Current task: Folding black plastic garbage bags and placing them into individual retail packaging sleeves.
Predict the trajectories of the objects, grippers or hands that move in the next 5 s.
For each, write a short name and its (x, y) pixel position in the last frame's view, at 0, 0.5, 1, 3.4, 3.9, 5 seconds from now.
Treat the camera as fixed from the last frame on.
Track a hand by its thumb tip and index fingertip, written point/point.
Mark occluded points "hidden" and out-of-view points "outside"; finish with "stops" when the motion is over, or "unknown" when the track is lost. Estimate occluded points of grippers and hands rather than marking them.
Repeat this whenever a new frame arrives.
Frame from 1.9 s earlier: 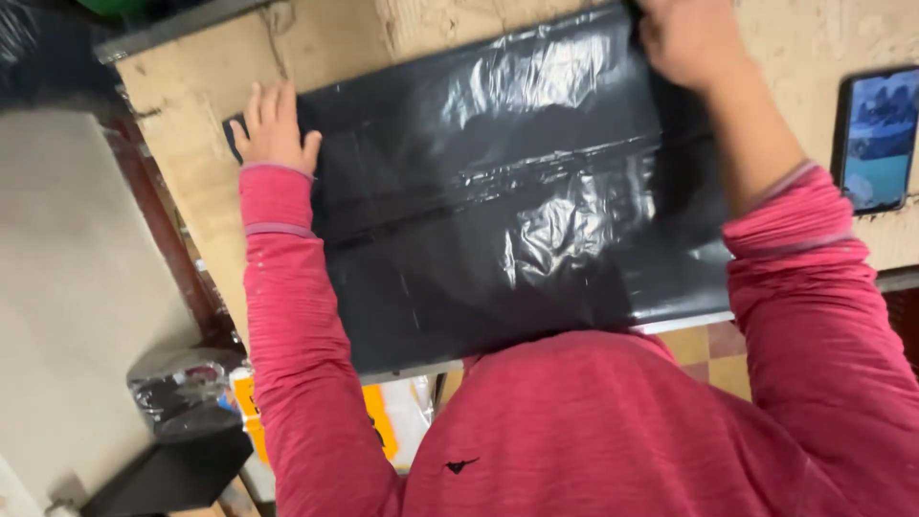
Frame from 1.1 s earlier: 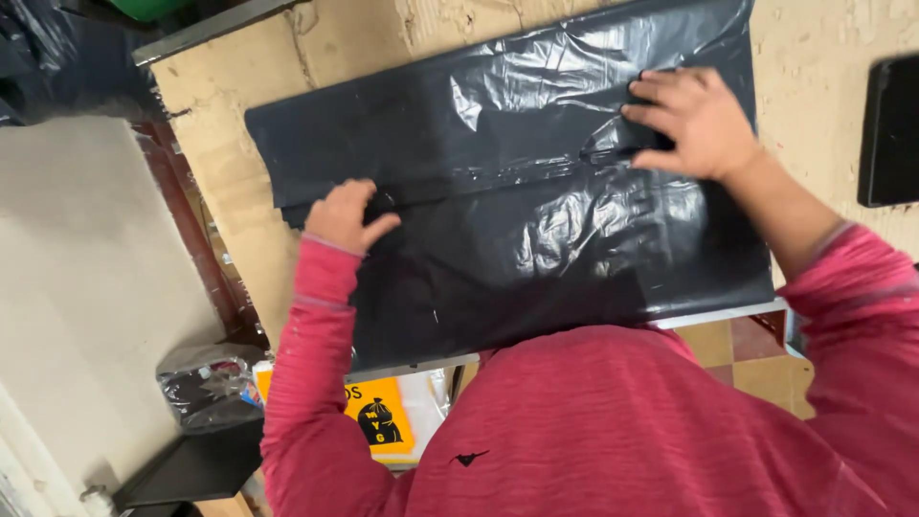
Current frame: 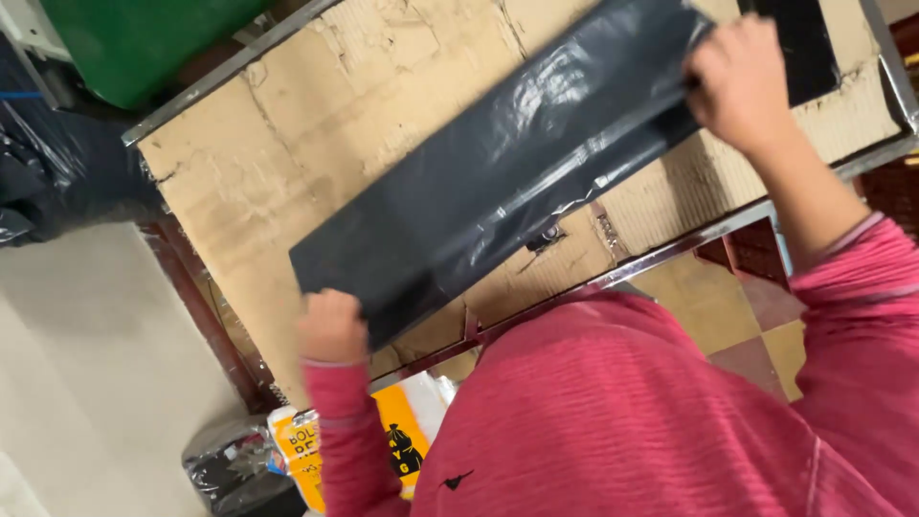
black plastic garbage bags: (510, 169) (546, 173) (546, 163) (566, 129) (541, 210) (447, 275)
yellow printed packaging sleeve: (381, 442) (381, 442) (381, 442) (294, 424) (271, 222) (318, 228)
left hand: (350, 308)/(350, 303) (503, 207)/(466, 163) (483, 305)/(471, 296) (308, 432)/(305, 427) (376, 196)/(375, 186) (360, 286)/(360, 286)
right hand: (697, 88)/(702, 74) (532, 166)/(530, 113) (534, 277)/(508, 230) (649, 101)/(641, 95) (616, 203)/(610, 184) (506, 226)/(502, 216)

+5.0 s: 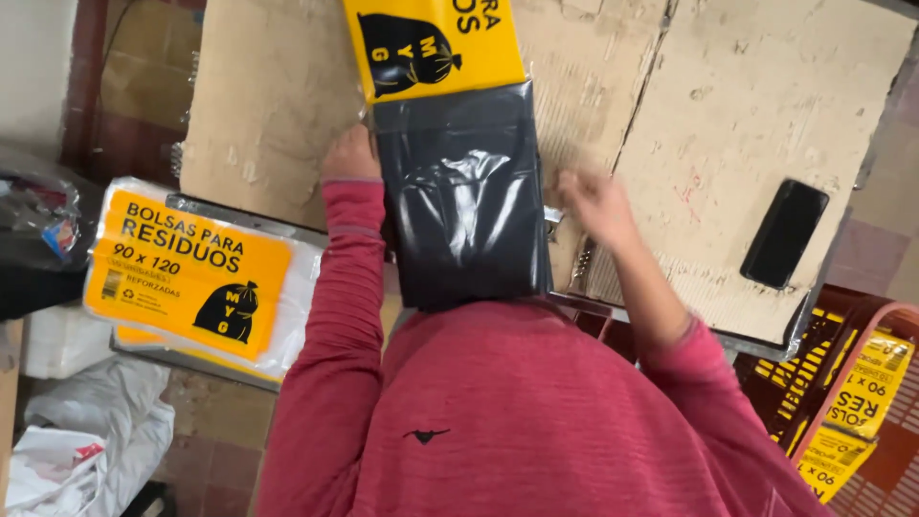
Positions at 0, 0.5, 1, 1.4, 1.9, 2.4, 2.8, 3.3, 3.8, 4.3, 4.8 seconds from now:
black plastic garbage bags: (464, 194) (471, 196) (571, 261) (762, 383) hidden hidden hidden hidden hidden hidden hidden
yellow printed packaging sleeve: (435, 32) (455, 47) (679, 223) outside outside outside outside hidden hidden hidden hidden
black plastic garbage bags: hidden hidden hidden hidden hidden outside outside (626, 131) (615, 57) (590, 54) (539, 79)
left hand: (365, 137)/(364, 137) (385, 193)/(382, 195) (485, 274)/(473, 275) (535, 195)/(540, 204) (539, 17)/(537, 26) outside (511, 18)/(514, 1) outside (373, 75)/(333, 70) (330, 191)/(313, 193) (573, 34)/outside
right hand: (558, 191)/(556, 180) (550, 163)/(555, 163) (579, 312)/(630, 257) (809, 439)/(830, 444) (846, 389)/(839, 402) (588, 283)/(593, 284) (688, 209)/(736, 188) (734, 294)/(743, 293) (750, 165)/(740, 170) (703, 250)/(712, 255) outside

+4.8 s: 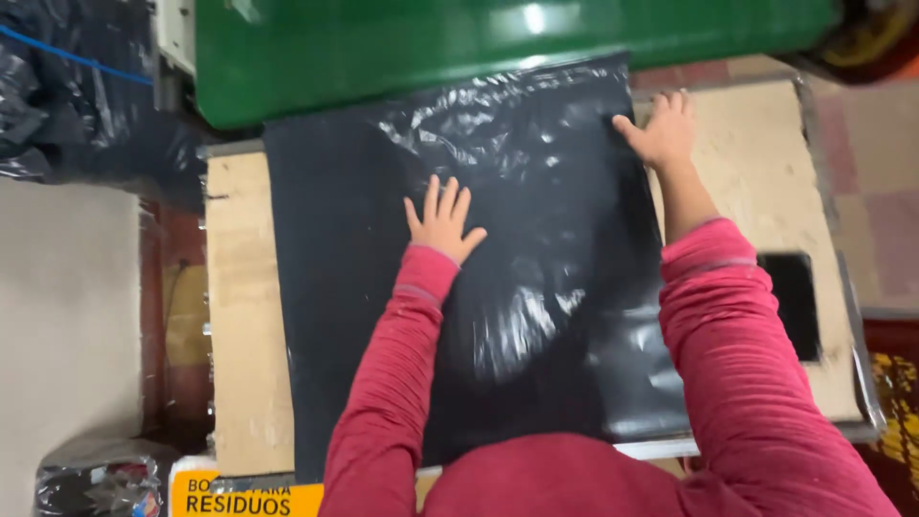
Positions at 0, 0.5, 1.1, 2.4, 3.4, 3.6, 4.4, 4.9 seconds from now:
black plastic garbage bags: (474, 273) (488, 324) (497, 332) (533, 330) (629, 337) (629, 340) (589, 326) (593, 322)
yellow printed packaging sleeve: (258, 495) (258, 495) (258, 495) (258, 495) (258, 495) (258, 495) (258, 495) outside
left hand: (481, 236)/(463, 193) (245, 231)/(320, 221) (308, 251)/(298, 228) (423, 403)/(385, 357) (519, 332)/(506, 327) (527, 318)/(511, 316) outside outside
right hand: (616, 123)/(654, 98) (669, 204)/(676, 187) (648, 204)/(645, 189) (606, 303)/(638, 268) (607, 416)/(609, 398) (614, 416)/(616, 410) (640, 328)/(638, 303) (648, 331)/(647, 317)

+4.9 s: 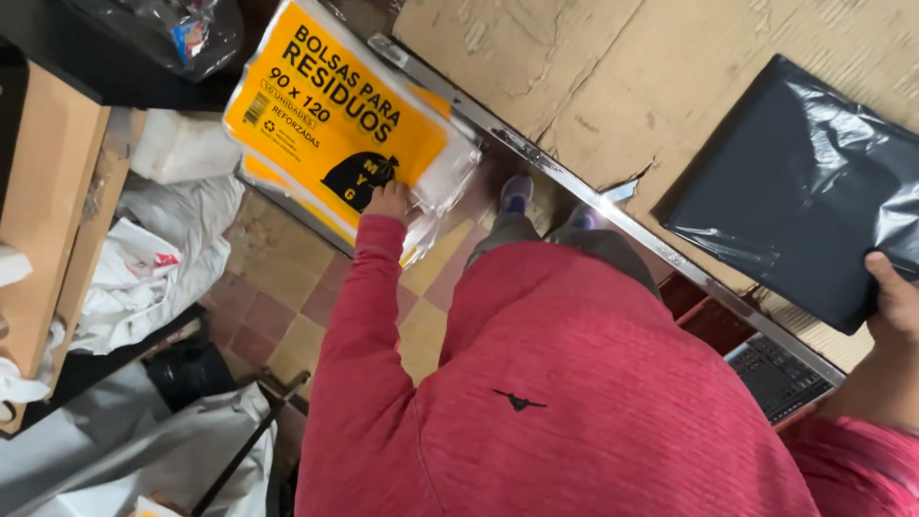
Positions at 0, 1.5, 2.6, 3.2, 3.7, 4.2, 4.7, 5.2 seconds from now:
black plastic garbage bags: (804, 194) (754, 223) (716, 171) (860, 335) outside hidden hidden hidden
yellow printed packaging sleeve: (333, 122) outside outside outside outside outside outside outside
left hand: (413, 199)/(405, 185) (752, 37)/(775, 15) (626, 118)/(666, 95) (786, 299)/(837, 313) outside (882, 399)/(895, 395) (841, 231)/(842, 226) outside
right hand: (870, 250)/(862, 237) (815, 297)/(818, 282) (841, 160)/(849, 156) outside outside outside (903, 398)/(912, 401) outside

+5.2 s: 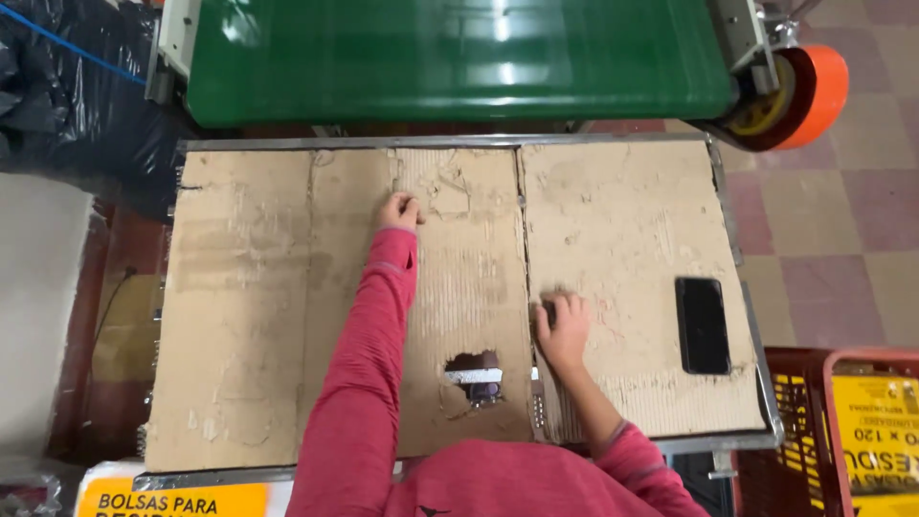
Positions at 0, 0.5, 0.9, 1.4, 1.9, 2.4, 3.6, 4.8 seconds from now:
black plastic garbage bags: hidden hidden (410, 68) (391, 237) (421, 307) (434, 274) (442, 289) (443, 318)
left hand: (415, 201)/(416, 200) (404, 138)/(407, 143) (340, 143)/(367, 139) (295, 393)/(304, 356) (277, 216)/(262, 203) (278, 401)/(262, 410) (288, 195)/(339, 198) unknown
right hand: (536, 309)/(544, 301) (542, 298)/(548, 301) (537, 300)/(545, 301) (569, 296)/(615, 267) (663, 336)/(655, 330) (601, 340)/(605, 345) (574, 151)/(583, 137) (622, 248)/(626, 241)

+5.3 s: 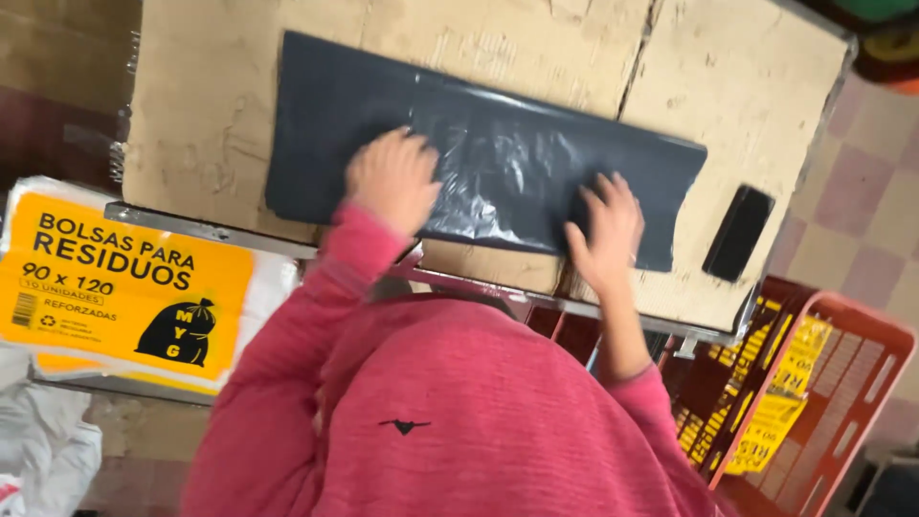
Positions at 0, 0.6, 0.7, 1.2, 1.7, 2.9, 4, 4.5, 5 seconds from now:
black plastic garbage bags: (485, 161) (501, 185) (526, 165) (505, 249) (576, 213) hidden hidden (556, 163) (554, 131)
yellow printed packaging sleeve: (129, 290) (129, 290) (129, 290) (129, 290) (129, 290) (147, 182) outside outside outside
left hand: (439, 192)/(434, 156) (375, 248)/(374, 201) (381, 241)/(382, 219) (466, 183)/(456, 213) (491, 182)/(478, 173) (270, 253)/(256, 241) (59, 130)/(44, 115) outside (426, 48)/(428, 20)
right hand: (563, 225)/(583, 190) (532, 239)/(553, 200) (468, 255)/(481, 212) (500, 301)/(490, 294) (565, 294)/(562, 272) unknown

